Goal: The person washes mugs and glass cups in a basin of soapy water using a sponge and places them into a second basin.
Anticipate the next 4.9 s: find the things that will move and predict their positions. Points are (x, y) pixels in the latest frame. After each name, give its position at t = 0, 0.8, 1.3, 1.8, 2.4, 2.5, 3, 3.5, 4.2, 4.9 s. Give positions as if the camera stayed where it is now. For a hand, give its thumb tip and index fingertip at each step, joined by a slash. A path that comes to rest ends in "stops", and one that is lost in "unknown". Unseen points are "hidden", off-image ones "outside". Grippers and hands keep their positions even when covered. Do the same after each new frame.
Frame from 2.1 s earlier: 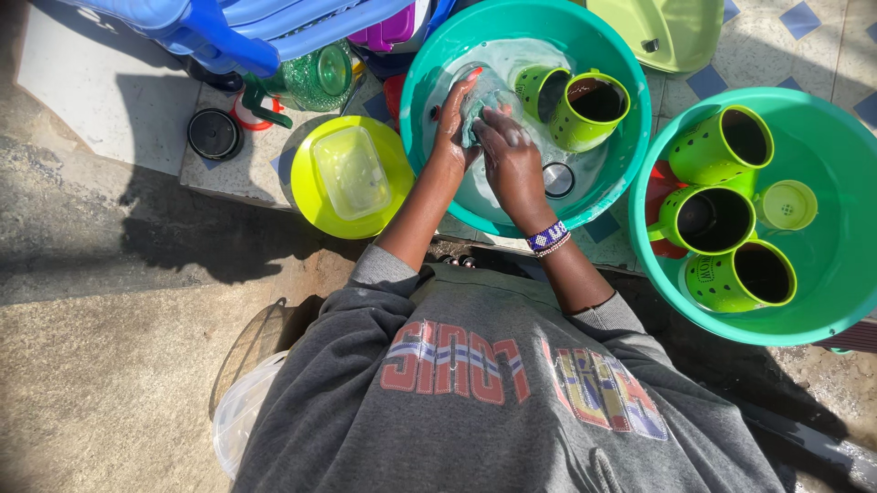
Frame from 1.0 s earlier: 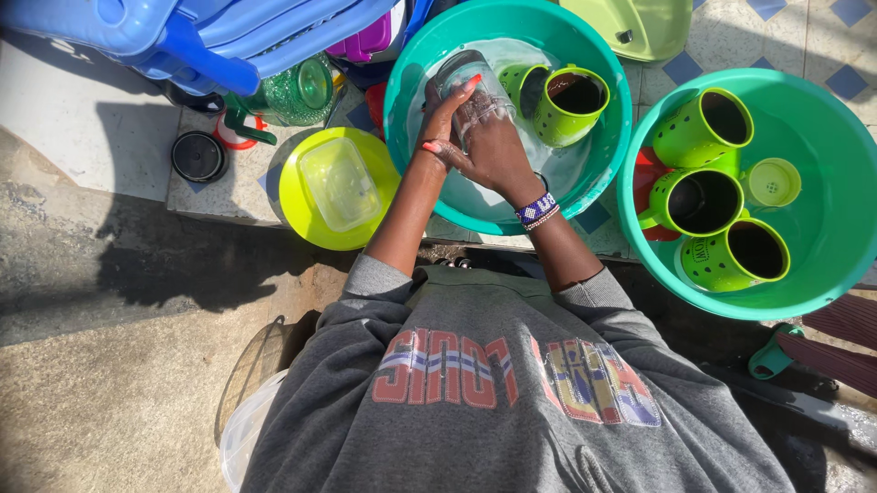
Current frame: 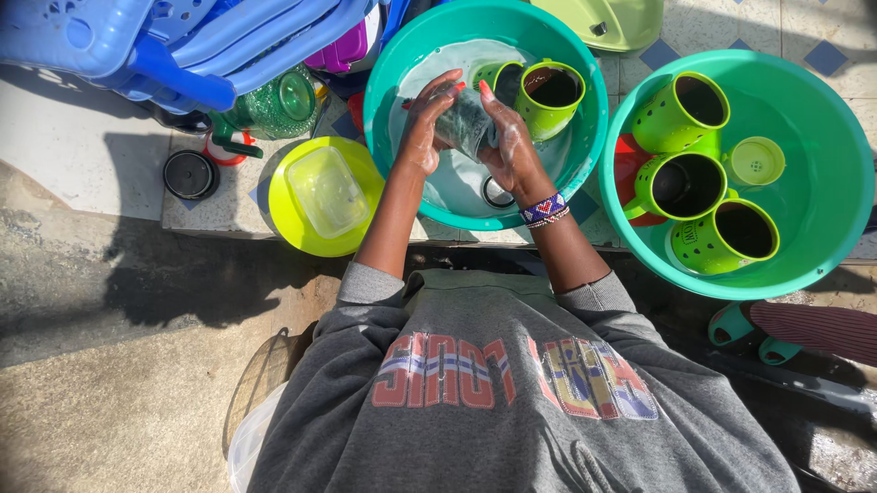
clear glass jar: (463, 120) (454, 117) (446, 111) (445, 111) (441, 106) (442, 111) (436, 115) (430, 110) (433, 118) (468, 137)
green scouring sponge: (480, 126) (503, 133) (496, 115) (490, 97) (450, 110) (448, 112) (439, 122) (435, 116) (467, 98) (504, 76)
left hand: (444, 93)/(453, 78) (432, 85)/(449, 76) (405, 77)/(423, 74) (406, 83)/(425, 85) (417, 77)/(430, 66) (417, 77)/(429, 68) (411, 83)/(423, 75) (406, 82)/(415, 71) (415, 89)/(426, 77) (451, 150)/(457, 112)
right hand: (465, 114)/(454, 103) (492, 156)/(503, 128) (503, 155)/(504, 147) (507, 111)/(497, 81) (447, 126)/(452, 125) (441, 121)/(445, 125) (430, 126)/(420, 110) (435, 143)/(420, 104) (436, 161)/(425, 126) (492, 61)/(509, 80)

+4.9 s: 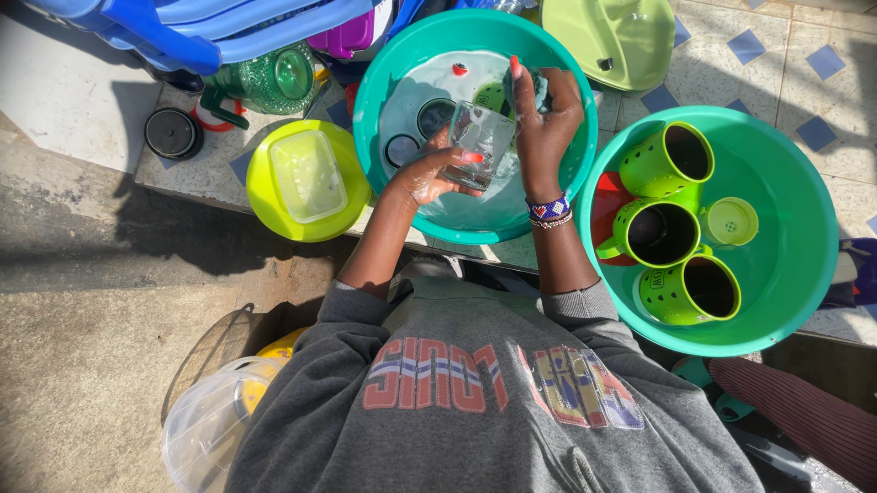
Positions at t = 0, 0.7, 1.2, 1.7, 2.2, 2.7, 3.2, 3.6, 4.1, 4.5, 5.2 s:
clear glass jar: (477, 144) (464, 125) (475, 144) (482, 121) (475, 122) (483, 132) (468, 133) (496, 159) (484, 123) (487, 119) (494, 125)
green scouring sponge: (525, 90) (474, 112) (512, 138) (505, 100) (504, 134) (503, 124) (504, 116) (505, 110) (518, 102) (524, 130) (539, 105)
left hand: (460, 153)/(469, 118) (500, 158)/(464, 101) (450, 112)/(461, 99) (462, 111)/(480, 106) (459, 99)/(472, 117) (464, 106)/(470, 121) (455, 99)/(477, 115) (474, 120)/(487, 144) (445, 107)/(472, 106) (442, 106)/(462, 107) (505, 163)/(496, 103)
right hand: (516, 74)/(529, 95) (452, 117)/(479, 116) (516, 102)/(501, 92) (510, 103)/(525, 91) (511, 104)/(510, 108) (507, 87)/(517, 98) (475, 110)/(483, 102) (492, 114)/(492, 104) (521, 121)/(513, 110) (534, 108)/(519, 88) (542, 85)/(535, 84)

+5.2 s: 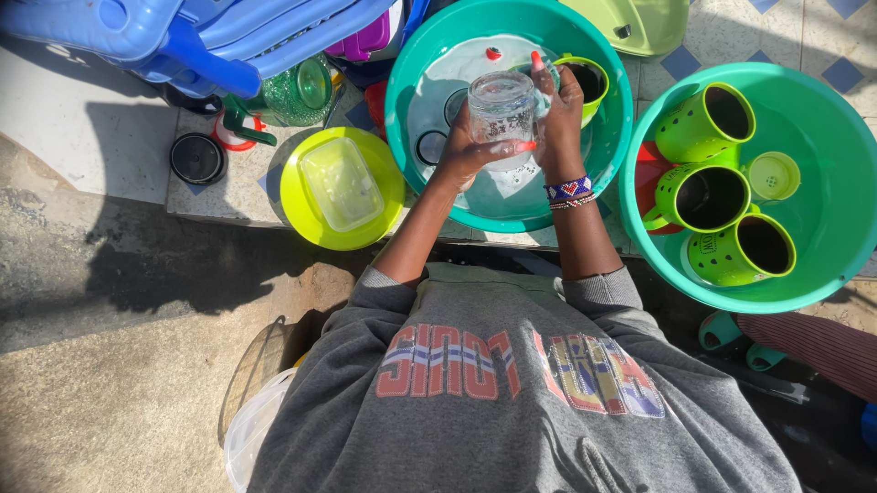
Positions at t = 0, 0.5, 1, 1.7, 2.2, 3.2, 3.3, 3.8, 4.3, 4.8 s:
clear glass jar: (502, 111) (512, 136) (529, 152) (521, 154) (524, 156) (502, 89) (508, 84) (644, 77) (697, 131) (699, 158)
green scouring sponge: (547, 85) (519, 107) (543, 105) (553, 131) (563, 133) (583, 126) (584, 123) (588, 179) (633, 173) (638, 173)
left hand: (517, 149)/(501, 88) (523, 166)/(507, 101) (515, 185)/(516, 124) (507, 160)/(517, 138) (532, 168)/(527, 157) (524, 132)/(483, 43) (530, 130)/(483, 40) (655, 60)/(616, 45) (719, 139)/(694, 91) (697, 150)/(677, 118)
right hand: (548, 64)/(540, 63) (498, 101)/(526, 94) (538, 83)/(552, 93) (551, 104)/(560, 127) (558, 105)/(565, 125) (599, 96)/(590, 112) (599, 96)/(589, 112) (624, 161)/(595, 163) (673, 169)/(660, 160) (678, 168)/(664, 160)

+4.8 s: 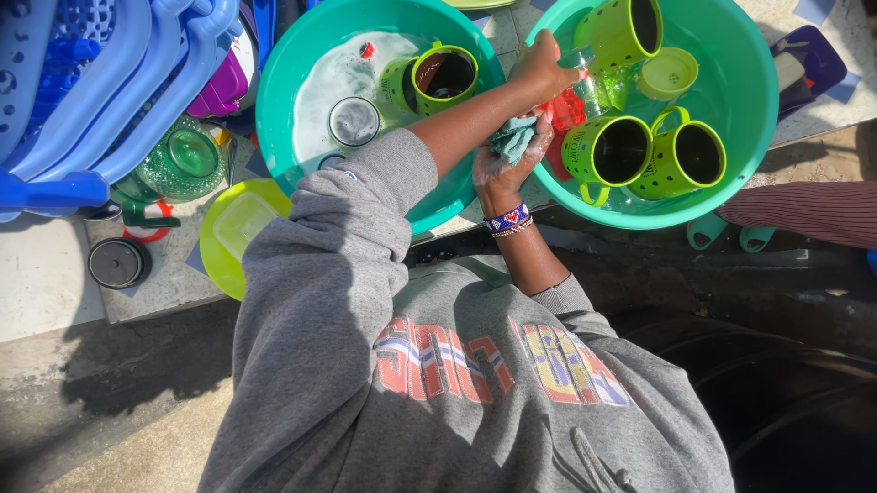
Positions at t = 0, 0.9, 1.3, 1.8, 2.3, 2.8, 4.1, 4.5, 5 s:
green scouring sponge: (515, 138) (469, 140) (455, 140) (447, 142) (354, 169) (325, 190) (357, 184) stops
small black and silver jar lid: (332, 163) (332, 163) (332, 163) (342, 167) (349, 168) (338, 168) (333, 167) (341, 169) (343, 175)
left hand: (584, 75)/(553, 50) (298, 115)/(306, 109) (335, 141)/(303, 113) (366, 181)/(313, 132) (317, 135)/(343, 139) (314, 138)/(335, 135) (277, 138)/(320, 126) (291, 135)/(328, 124) (302, 136)/(342, 138)
right hand: (551, 118)/(534, 115) (502, 110)/(483, 115) (484, 109)/(469, 117) (471, 106)/(461, 101) (368, 177)/(359, 150) (340, 184)/(318, 179) (354, 190)/(349, 164) (356, 197)/(341, 172) (339, 179)/(346, 164)

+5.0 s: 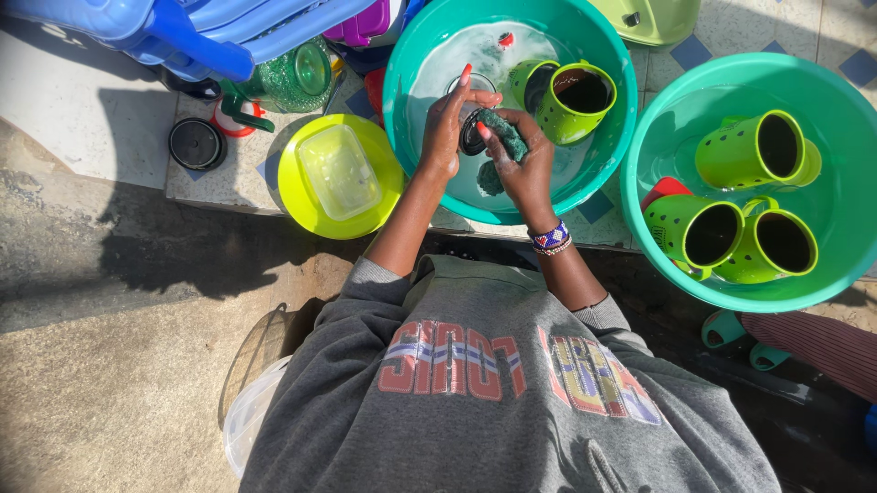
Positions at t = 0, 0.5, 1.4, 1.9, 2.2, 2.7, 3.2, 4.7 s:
green scouring sponge: (502, 141) (478, 142) (493, 127) (512, 115) (474, 122) (490, 113) (511, 107) (487, 125)
small black and silver jar lid: (474, 131) (469, 131) (481, 112) (481, 106) (471, 106) (473, 109) (483, 100) (458, 108)
left hand: (463, 80)/(489, 98) (451, 72)/(489, 104) (468, 85)/(494, 110) (470, 82)/(487, 75) (456, 71)/(482, 83) (447, 74)/(485, 82) (465, 83)/(485, 67) (415, 66)/(464, 78)
right hand: (485, 129)/(495, 120) (481, 152)/(475, 126) (499, 141)/(484, 112) (504, 94)/(512, 88) (477, 138)/(466, 108) (492, 117)/(491, 92) (500, 89)/(506, 79) (482, 112)/(487, 100)

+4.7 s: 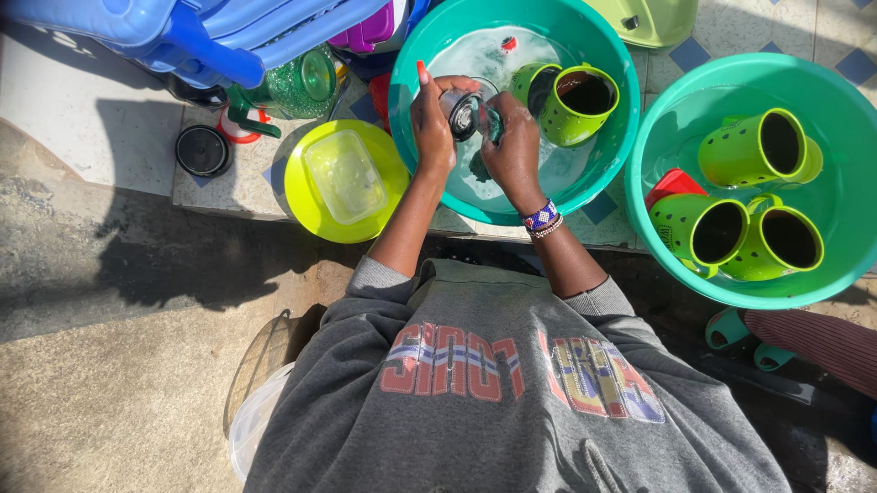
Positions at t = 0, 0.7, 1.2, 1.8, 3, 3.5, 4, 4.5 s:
green scouring sponge: (489, 130) (519, 106) (477, 116) (481, 131) (494, 127) (476, 65) (488, 79) (493, 168)
left hand: (419, 73)/(467, 84) (406, 77)/(452, 72) (418, 72)/(461, 79) (422, 74)/(452, 81) (439, 79)/(441, 78) (442, 81)/(457, 72) (441, 81)/(456, 76) (438, 74)/(444, 62)
right hand: (484, 117)/(490, 105) (498, 92)/(508, 85) (480, 125)/(470, 94) (478, 125)/(478, 107) (487, 145)/(480, 124) (470, 62)/(480, 57) (478, 70)/(494, 61) (507, 191)/(481, 157)

